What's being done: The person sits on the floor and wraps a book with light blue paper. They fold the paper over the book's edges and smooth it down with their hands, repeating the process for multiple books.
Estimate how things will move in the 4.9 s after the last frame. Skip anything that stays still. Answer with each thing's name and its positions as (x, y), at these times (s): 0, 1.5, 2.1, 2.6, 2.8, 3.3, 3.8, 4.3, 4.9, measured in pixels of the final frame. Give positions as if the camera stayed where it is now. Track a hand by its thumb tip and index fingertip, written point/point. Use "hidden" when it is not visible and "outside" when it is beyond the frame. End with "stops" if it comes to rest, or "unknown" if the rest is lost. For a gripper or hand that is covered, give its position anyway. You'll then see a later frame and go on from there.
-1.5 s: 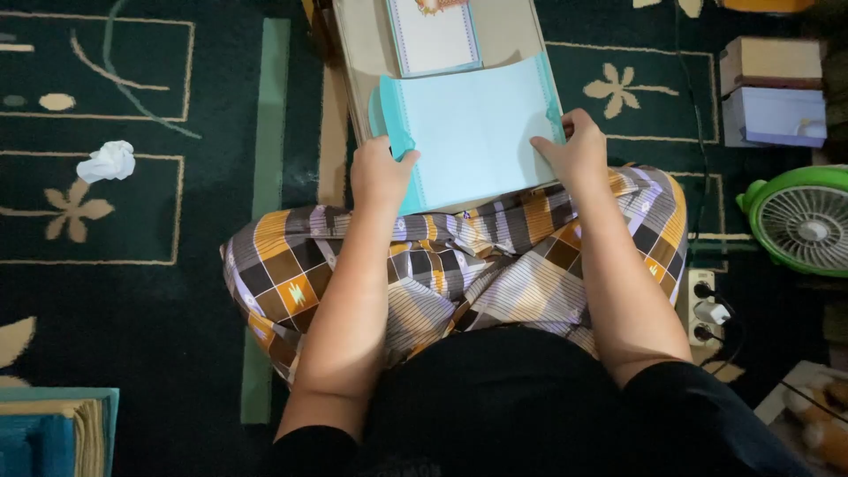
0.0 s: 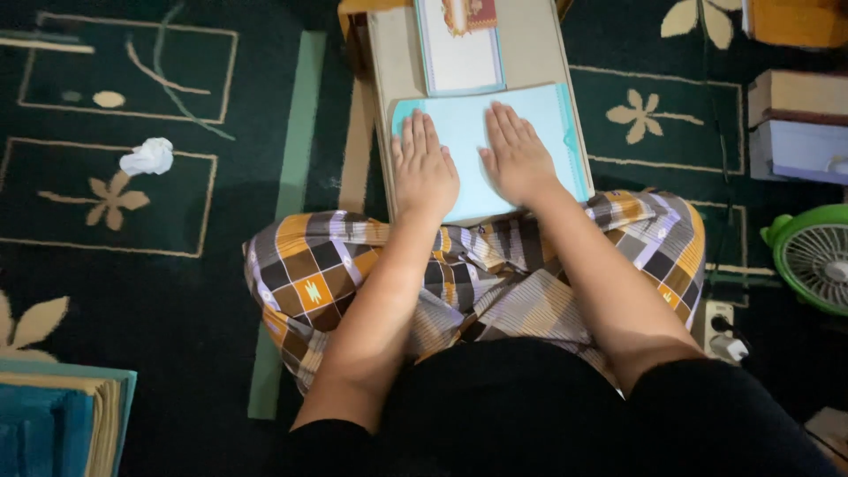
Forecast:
light blue folding card: (460, 42) (460, 42) (460, 42) (460, 42) (460, 42) (456, 31) (460, 28) (495, 13) (505, 116)
left hand: (445, 149)/(427, 118) (460, 188)/(414, 141) (454, 180)/(420, 150) (457, 177)/(434, 145) (455, 178)/(437, 145) (459, 178)/(445, 154) (438, 168)/(443, 149) (435, 166)/(438, 141) (461, 150)/(463, 140)
right hand: (480, 148)/(489, 114) (551, 131)/(550, 109) (558, 167)/(571, 141) (493, 145)/(496, 110) (497, 153)/(495, 120) (415, 63)/(457, 46) (458, 65)/(463, 54) (529, 21)/(531, 38) (540, 142)/(530, 152)

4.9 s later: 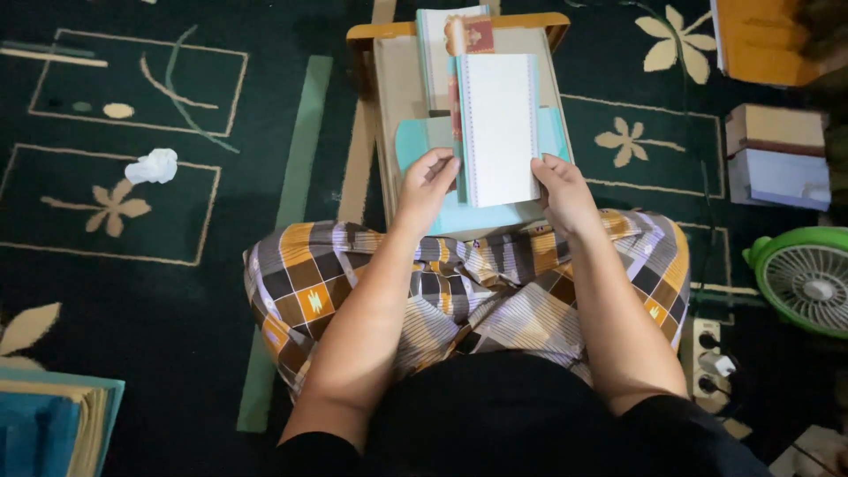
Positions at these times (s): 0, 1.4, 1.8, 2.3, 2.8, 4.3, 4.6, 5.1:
light blue folding card: (498, 129) (493, 163) (492, 163) (489, 165) (488, 167) (482, 177) (486, 175) (493, 176)
left hand: (457, 162)/(459, 153) (436, 177)/(420, 182) (434, 176)/(421, 184) (436, 178)/(421, 182) (433, 182)/(398, 155) (450, 148)/(431, 120) (468, 184)/(449, 152) (449, 167)/(417, 139)
right hand: (531, 156)/(522, 165) (555, 178)/(565, 175) (554, 179)/(565, 176) (548, 173)/(576, 145) (476, 169)/(482, 138) (479, 161)/(483, 129) (478, 161)/(483, 129) (516, 159)/(549, 128)

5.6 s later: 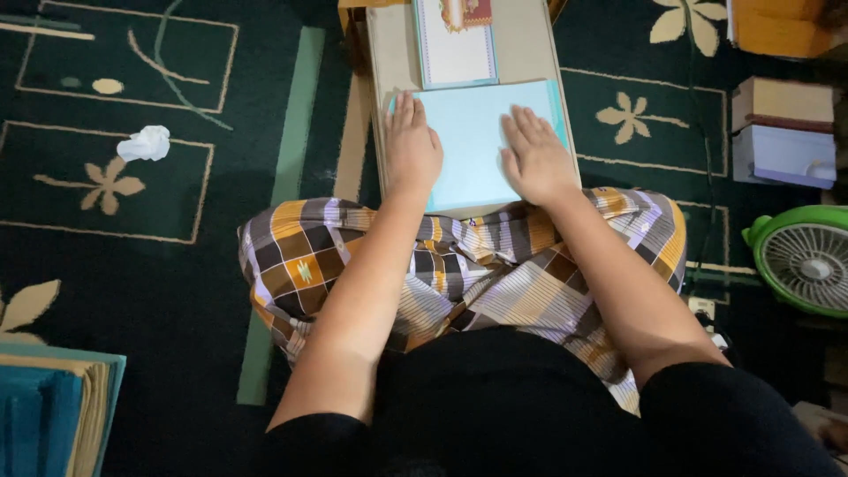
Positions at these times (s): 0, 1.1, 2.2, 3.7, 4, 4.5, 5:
light blue folding card: (477, 146) (453, 163) (453, 163) hidden hidden hidden hidden
light blue folding card: (456, 40) (430, 13) (482, 85) (483, 130) (478, 130) (475, 131) (472, 136)
left hand: (426, 129)/(418, 102) (423, 129)/(422, 122) (443, 106)/(396, 100) (424, 158)/(402, 171) (422, 159)/(401, 172) (465, 145)/(452, 114) (442, 134)/(421, 104)
right hand: (502, 154)/(502, 120) (455, 29)/(462, 33) (526, 135)/(536, 130) (551, 157)/(568, 153) (487, 155)/(496, 122) (474, 154)/(482, 120) (471, 136)/(479, 103)

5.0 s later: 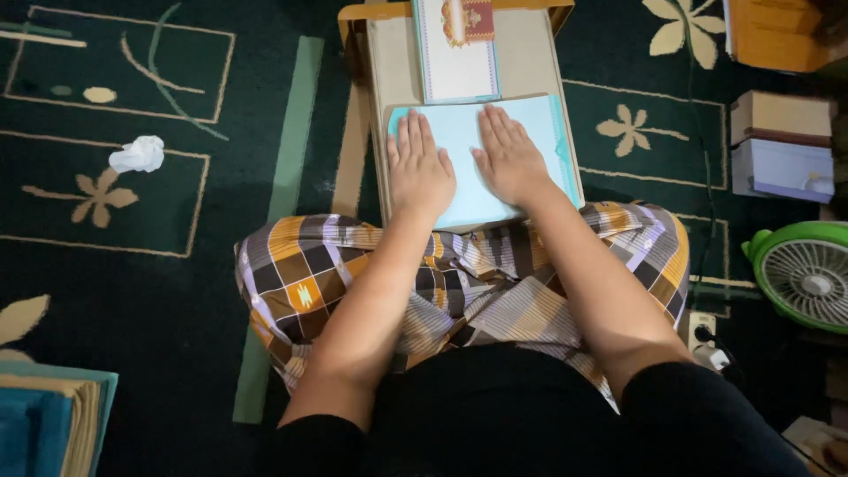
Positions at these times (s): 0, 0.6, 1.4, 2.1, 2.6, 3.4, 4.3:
light blue folding card: (480, 162) (489, 165) (482, 167) (441, 177) (441, 177) (441, 177) hidden
light blue folding card: (456, 48) (456, 48) (456, 48) (456, 48) (456, 36) (505, 118) (496, 139)
left hand: (444, 150)/(423, 119) (438, 149)/(421, 118) (455, 158)/(445, 124) (432, 153)/(413, 119) (435, 152)/(417, 118) (462, 148)/(465, 138) (435, 149)/(408, 166)
right hand: (474, 151)/(481, 117) (514, 130)/(538, 102) (461, 148)/(473, 113) (462, 82)/(476, 80) (422, 79)/(456, 68) (536, 162)/(534, 161) (578, 148)/(581, 156)

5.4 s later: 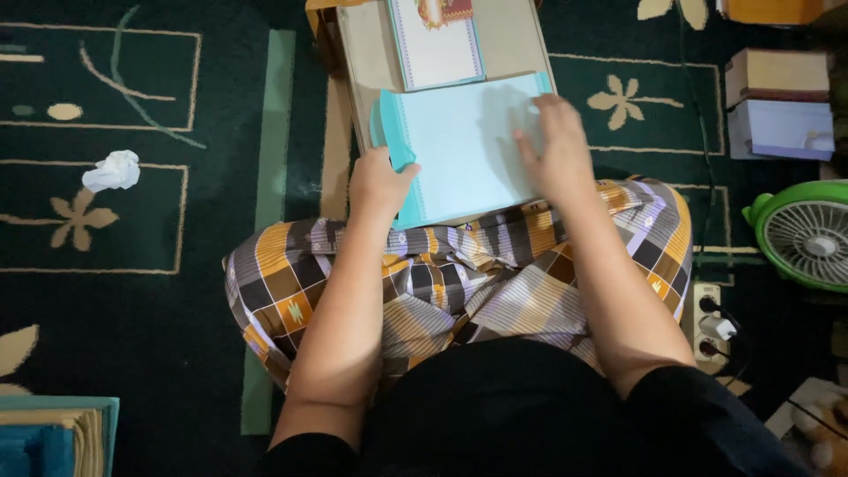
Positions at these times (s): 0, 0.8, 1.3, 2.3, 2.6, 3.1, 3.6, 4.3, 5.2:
stack of light blue sheets: hidden hidden hidden (472, 152) (473, 152) (491, 154) (524, 133) (507, 129) (484, 146)
left hand: (414, 165)/(399, 176) (442, 148)/(425, 117) (430, 145)/(404, 116) (414, 146)/(383, 122) (410, 147)/(378, 123) (399, 122)/(382, 100) (411, 141)/(432, 95) (413, 131)/(396, 114) (450, 156)/(443, 120)
right hand: (519, 131)/(531, 100) (462, 154)/(467, 116) (466, 161)/(471, 124) (516, 132)/(559, 108) (539, 102)/(565, 105) (582, 107)/(581, 91) (599, 122)/(642, 72) (568, 120)/(578, 97) (543, 133)/(561, 115)

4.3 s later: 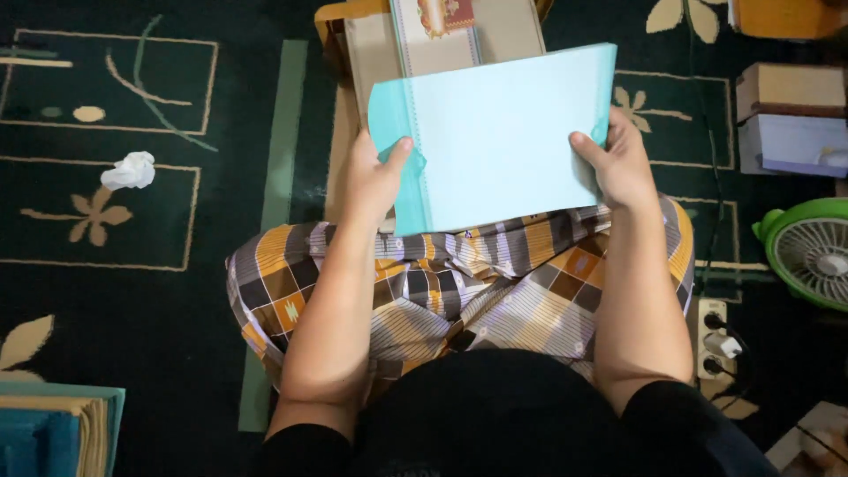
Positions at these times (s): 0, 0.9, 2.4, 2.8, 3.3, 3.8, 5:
light blue folding card: (436, 36) (436, 36) (422, 40) (427, 41) (448, 47) (459, 118) (476, 154)
stack of light blue sheets: (493, 139) (477, 155) (435, 176) (435, 176) (435, 176) (435, 176) hidden
left hand: (410, 140)/(395, 123) (448, 164)/(442, 129) (427, 164)/(405, 125) (431, 162)/(406, 125) (430, 138)/(414, 112) (454, 152)/(455, 149) (413, 173)/(401, 179)
right hand: (564, 131)/(574, 109) (543, 144)/(562, 126) (436, 102)/(447, 70) (431, 78)/(441, 77) (503, 107)/(506, 102) (441, 177)/(472, 126) (563, 163)/(564, 165)

